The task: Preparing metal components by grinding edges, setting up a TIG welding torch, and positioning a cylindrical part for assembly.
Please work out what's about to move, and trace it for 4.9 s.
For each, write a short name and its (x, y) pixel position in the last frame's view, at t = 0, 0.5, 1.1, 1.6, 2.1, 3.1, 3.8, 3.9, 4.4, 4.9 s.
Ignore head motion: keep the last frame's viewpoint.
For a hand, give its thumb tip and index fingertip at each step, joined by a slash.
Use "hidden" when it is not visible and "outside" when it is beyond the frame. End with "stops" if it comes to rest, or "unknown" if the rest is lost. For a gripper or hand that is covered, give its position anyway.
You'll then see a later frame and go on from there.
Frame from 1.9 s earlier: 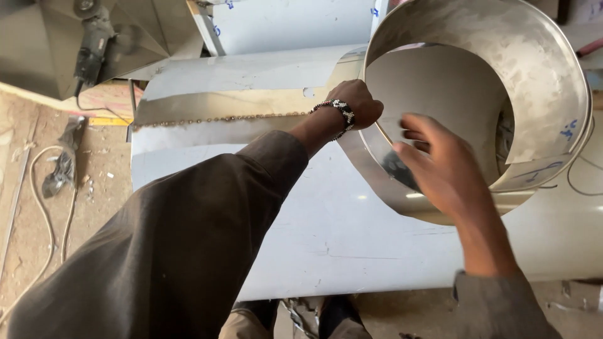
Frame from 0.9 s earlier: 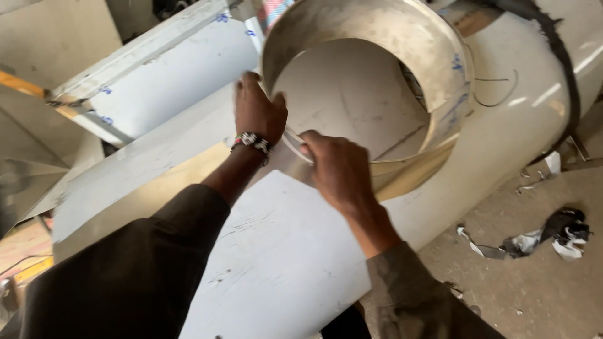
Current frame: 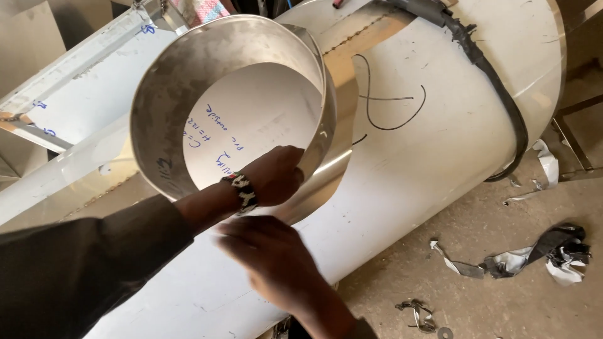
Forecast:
rolled stainless steel sheet cylinder: (236, 115) (236, 115) (231, 109) (228, 116) (219, 108) (225, 99) (221, 102) (222, 102) (211, 116) (219, 109)
left hand: (291, 174)/(288, 179) (301, 175)/(300, 180) (283, 102)/(286, 129) (321, 140)/(325, 169) (328, 140)/(321, 172) (331, 108)/(338, 124) (328, 103)/(334, 119) (329, 104)/(332, 119) (325, 111)/(327, 121) (330, 103)/(335, 115)
right hand: (259, 251)/(216, 237) (323, 117)/(343, 111) (315, 135)/(329, 110) (310, 131)/(320, 115) (318, 117)/(318, 114) (327, 122)/(328, 112) (327, 123)/(326, 96) (327, 121)/(328, 92) (325, 102)/(346, 78) (341, 94)/(327, 93)

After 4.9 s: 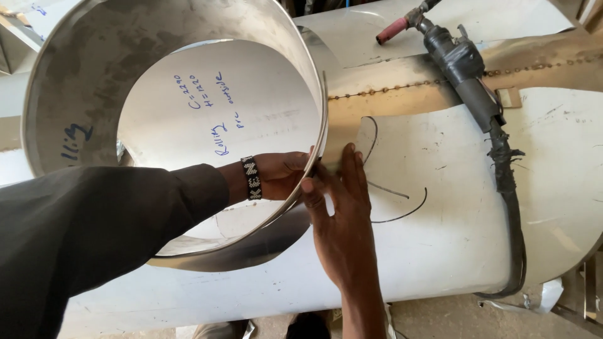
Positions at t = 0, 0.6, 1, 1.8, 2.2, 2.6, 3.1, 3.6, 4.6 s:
rolled stainless steel sheet cylinder: (176, 115) (180, 115) (179, 111) (163, 137) (155, 132) (182, 133) (159, 146) (199, 117) (135, 124)
left hand: (314, 160)/(314, 173) (313, 162)/(304, 173) (308, 156)/(308, 173) (286, 142)/(283, 150) (149, 135)/(150, 132) (96, 133)/(76, 134) (84, 136)/(62, 146) (98, 133)/(98, 131) (62, 94)/(77, 103)
right hand: (306, 182)/(306, 156) (350, 203)/(337, 183) (344, 215)/(337, 190) (263, 245)/(252, 232) (250, 246)/(243, 238) (240, 243)/(235, 238) (228, 261)/(217, 236) (51, 236)/(58, 206) (59, 212)/(79, 220)

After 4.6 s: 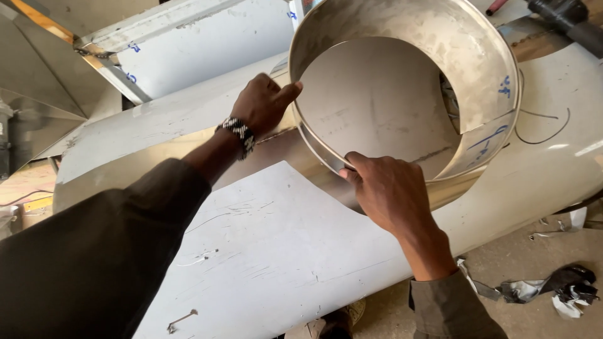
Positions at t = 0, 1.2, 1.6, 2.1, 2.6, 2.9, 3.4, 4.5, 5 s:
rolled stainless steel sheet cylinder: (405, 87) (390, 90) (388, 90) (395, 87) stops
left hand: (300, 89)/(284, 102) (292, 99)/(270, 91) (290, 100)/(268, 87) (302, 105)/(284, 103) (300, 107)/(282, 106) (300, 101)/(288, 105) (294, 100)/(281, 99) (292, 106)/(281, 89) (298, 103)/(286, 88)
right hand: (350, 172)/(354, 179) (345, 173)/(347, 167) (349, 185)/(345, 163) (353, 190)/(340, 171) (377, 186)/(384, 168) (377, 185)/(382, 181) (377, 182)/(380, 179) stops

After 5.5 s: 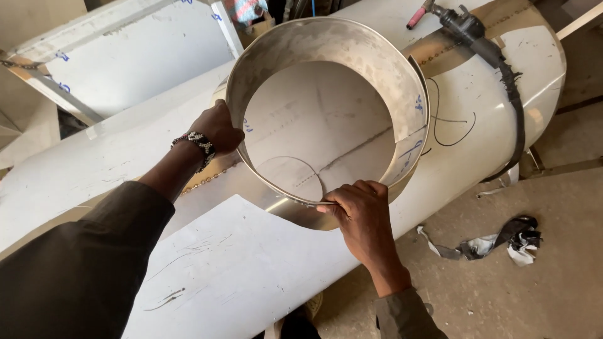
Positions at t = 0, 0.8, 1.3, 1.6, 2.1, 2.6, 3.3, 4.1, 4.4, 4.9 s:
rolled stainless steel sheet cylinder: (328, 111) (327, 107) (329, 109) (326, 113) (327, 114) (325, 107) (317, 113) (317, 112) (319, 110) (318, 103)
left hand: (239, 138)/(224, 122) (241, 135)/(225, 118) (245, 134)/(232, 120) (242, 131)/(229, 117) (245, 128)/(235, 118) (243, 125)/(234, 116) (240, 121)/(227, 125) (218, 135)/(226, 102) (236, 150)/(248, 140) (245, 135)/(248, 124)
right hand: (318, 208)/(323, 205) (314, 207)/(318, 204) (317, 205)/(318, 201) (317, 206)/(317, 201) (303, 207)/(304, 203) (301, 200)/(306, 197) (297, 197)/(311, 205) (297, 203)/(307, 207) (302, 206)/(302, 199) (306, 181)/(316, 191)

